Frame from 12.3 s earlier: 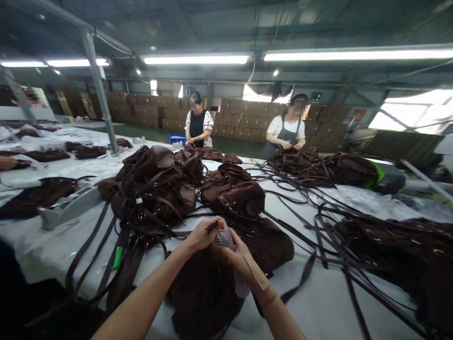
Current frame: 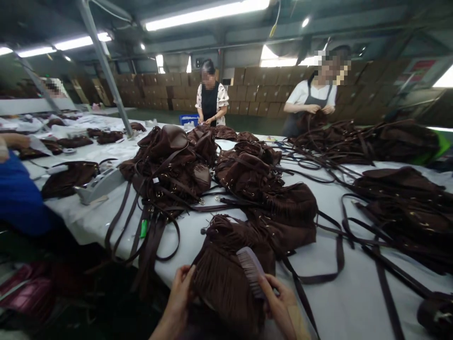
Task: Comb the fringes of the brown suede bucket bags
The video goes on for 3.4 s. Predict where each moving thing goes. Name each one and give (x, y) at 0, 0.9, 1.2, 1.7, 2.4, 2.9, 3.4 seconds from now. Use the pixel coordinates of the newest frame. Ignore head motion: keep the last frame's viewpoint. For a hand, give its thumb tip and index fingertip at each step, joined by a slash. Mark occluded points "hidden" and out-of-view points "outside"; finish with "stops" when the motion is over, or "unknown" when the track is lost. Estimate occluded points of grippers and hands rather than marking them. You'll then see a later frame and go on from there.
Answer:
pale purple plastic comb: (253, 274) (251, 293) (248, 287) (248, 284) (249, 283) (249, 287) (214, 260)
brown suede fringed bucket bag: (230, 271) (232, 271) (234, 266) (236, 262) (235, 264) (226, 267) (228, 264)
left hand: (192, 265)/(189, 267) (199, 274)/(194, 269) (213, 271)/(204, 271) (210, 268)/(210, 269) (204, 265)/(207, 271) (195, 271)/(192, 289) (196, 275)/(198, 288)
right hand: (260, 278)/(256, 280) (258, 296)/(252, 299) (253, 290)/(250, 294) (252, 285)/(249, 290) (253, 286)/(250, 289) (260, 292)/(255, 290) (222, 264)/(217, 248)

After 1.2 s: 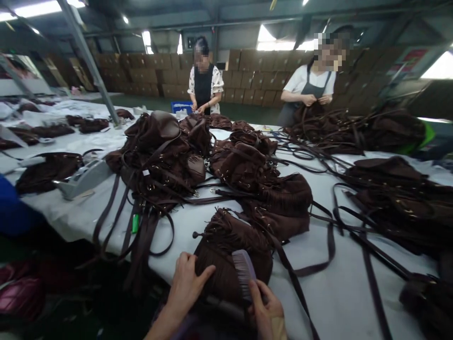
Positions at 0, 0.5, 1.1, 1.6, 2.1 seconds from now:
pale purple plastic comb: (246, 277) (246, 274) (247, 273) (247, 277) (212, 253)
left hand: (211, 262)/(201, 262) (208, 259)/(208, 261) (201, 259)/(205, 264) (192, 265)/(190, 282) (194, 269)/(196, 280)
right hand: (251, 280)/(248, 282) (250, 275)/(247, 279) (251, 276)/(248, 277) (259, 283)/(253, 280) (220, 257)/(215, 241)

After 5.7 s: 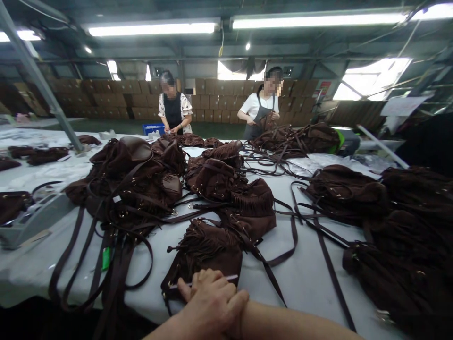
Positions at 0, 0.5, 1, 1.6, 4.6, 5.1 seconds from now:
pale purple plastic comb: hidden hidden (190, 265) (193, 272) (212, 269) (210, 270)
brown suede fringed bucket bag: (205, 260) (205, 260) (205, 260) (201, 257) stops
left hand: (231, 330)/(244, 297) (222, 292)/(228, 255) (168, 258)/(179, 272) (186, 283)/(188, 279) (167, 272)/(160, 273) (173, 287)/(176, 284)

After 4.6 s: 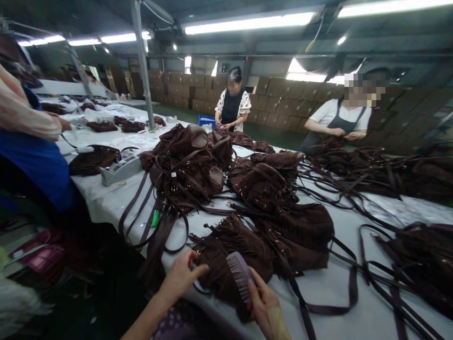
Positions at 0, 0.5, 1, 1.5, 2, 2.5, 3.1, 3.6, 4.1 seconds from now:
pale purple plastic comb: (241, 278) (240, 278) (242, 259) (247, 252) (233, 253) (223, 249) (227, 265) (281, 270) (244, 260)
brown suede fringed bucket bag: (230, 260) (231, 259) (230, 259) (227, 255) (230, 255) (221, 253) stops
left hand: (200, 258)/(193, 255) (201, 273)/(202, 271) (205, 261)/(210, 266) (212, 254)/(216, 257) (215, 256)/(214, 267) (221, 221)/(222, 227) (232, 249)/(231, 250) unknown
right hand: (247, 276)/(246, 266) (247, 279)/(245, 267) (241, 265)/(246, 244) (247, 268)/(254, 242) (233, 272)/(240, 240) (225, 259)/(220, 250) (233, 261)/(225, 256) (278, 269)/(274, 268) (246, 259)/(245, 261)

